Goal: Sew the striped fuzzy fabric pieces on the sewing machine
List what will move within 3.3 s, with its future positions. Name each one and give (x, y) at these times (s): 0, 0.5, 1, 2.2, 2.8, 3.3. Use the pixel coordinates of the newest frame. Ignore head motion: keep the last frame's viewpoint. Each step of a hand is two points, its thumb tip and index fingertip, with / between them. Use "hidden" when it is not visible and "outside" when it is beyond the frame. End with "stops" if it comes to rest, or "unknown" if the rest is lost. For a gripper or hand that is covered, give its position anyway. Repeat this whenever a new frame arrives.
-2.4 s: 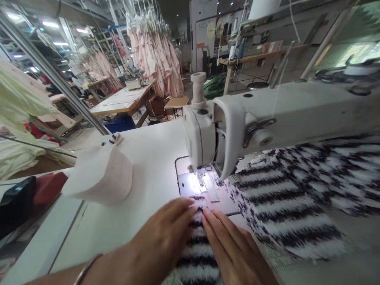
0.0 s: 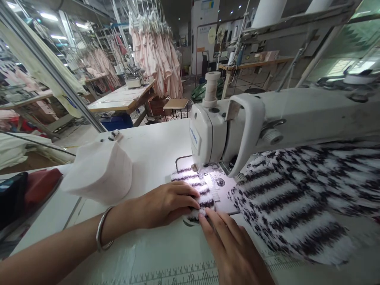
striped fuzzy fabric piece: (193, 194) (187, 178) (184, 182) (192, 198) (196, 193) (194, 190)
left hand: (194, 211)/(203, 211) (189, 191)/(200, 193) (193, 194)/(200, 191) (193, 201)/(201, 199) (204, 206)/(207, 196) (200, 213)/(205, 211)
right hand: (226, 241)/(201, 215) (226, 216)/(198, 196) (223, 218)/(200, 195) (226, 208)/(202, 189) (241, 223)/(214, 196) (253, 246)/(218, 214)

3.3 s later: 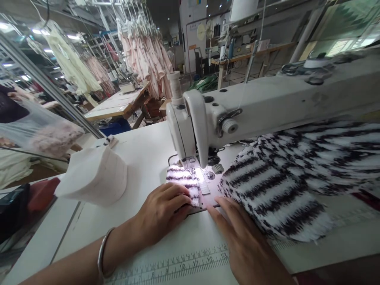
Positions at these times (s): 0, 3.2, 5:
striped fuzzy fabric piece: (182, 185) (162, 260) (62, 234)
left hand: (189, 206)/(193, 203) outside/(147, 262) (54, 156)/(85, 168)
right hand: (239, 233)/(207, 205) (133, 222)/(146, 241) unknown

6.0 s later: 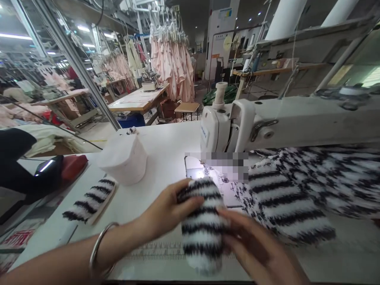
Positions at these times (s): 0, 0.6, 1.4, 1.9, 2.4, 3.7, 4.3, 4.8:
striped fuzzy fabric piece: (203, 226) (199, 215) (200, 217) (197, 220) (205, 216) (202, 195) (198, 182) (195, 175)
left hand: (206, 197)/(203, 198) (193, 193)/(190, 193) (194, 192)/(192, 191) (198, 187)/(191, 190) (197, 202)/(209, 188) (203, 209)/(208, 213) (200, 191)/(205, 193) (198, 185)/(205, 184)
right hand: (225, 221)/(215, 205) (220, 216)/(208, 202) (221, 219)/(209, 203) (222, 226)/(206, 200) unknown

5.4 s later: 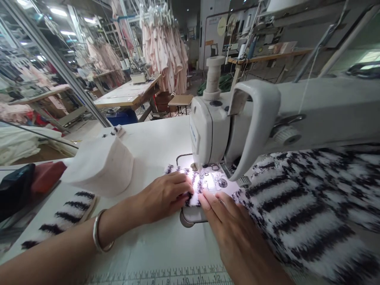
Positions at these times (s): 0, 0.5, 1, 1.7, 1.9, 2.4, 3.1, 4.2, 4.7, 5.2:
striped fuzzy fabric piece: (185, 186) (189, 191) (191, 195) (191, 191) (190, 191) (185, 176) (181, 162) (130, 254) outside (156, 253)
white lining fabric piece: hidden hidden hidden hidden hidden hidden hidden (131, 256) outside hidden
left hand: (188, 194)/(194, 195) (185, 197)/(197, 199) (191, 205)/(200, 204) (199, 215)/(202, 216) (198, 220)/(206, 218) (198, 201)/(207, 194) (185, 181)/(189, 185) (129, 240)/(147, 224) unknown
right hand: (225, 220)/(199, 196) (227, 215)/(201, 194) (222, 214)/(201, 197) (262, 271)/(223, 227) (247, 263)/(210, 212) (228, 215)/(208, 197) (233, 245)/(201, 216) unknown

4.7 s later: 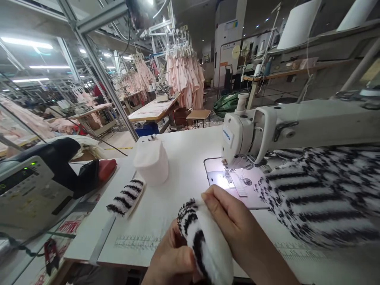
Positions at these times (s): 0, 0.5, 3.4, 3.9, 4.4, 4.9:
striped fuzzy fabric piece: (203, 240) (204, 215) (123, 196) stops
striped fuzzy fabric piece: (315, 206) (315, 206) (258, 233) (225, 220) (227, 228) (225, 229)
left hand: (195, 248)/(209, 236) (189, 207)/(211, 218) (262, 212)/(260, 207) (220, 200)/(221, 197) (225, 198)/(219, 196) (223, 194)/(219, 197)
right hand: (200, 189)/(207, 210) (204, 188)/(204, 200) unknown

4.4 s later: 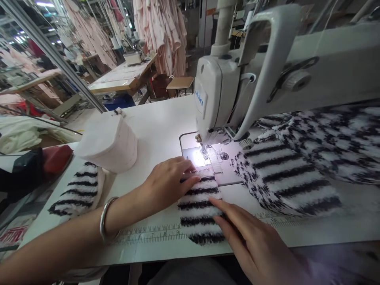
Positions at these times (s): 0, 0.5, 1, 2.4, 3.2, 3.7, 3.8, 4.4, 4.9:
striped fuzzy fabric piece: (200, 207) (205, 204) (205, 204) (203, 176) (198, 162) (193, 149) (192, 151) (191, 156) (195, 161)
left hand: (198, 178)/(193, 175) (197, 173)/(193, 176) (200, 174)/(195, 177) (194, 171)/(204, 159) (194, 178)/(206, 181) (197, 164)/(203, 164) (198, 165)/(202, 163) (191, 164)/(199, 166) (191, 166)/(199, 168)
right hand: (219, 219)/(208, 199) (225, 218)/(211, 192) (226, 221)/(212, 194) (232, 182)/(206, 165) (228, 204)/(206, 183) (228, 182)/(204, 165) (230, 178)/(207, 162) (225, 182)/(205, 167) (230, 183)/(204, 164)

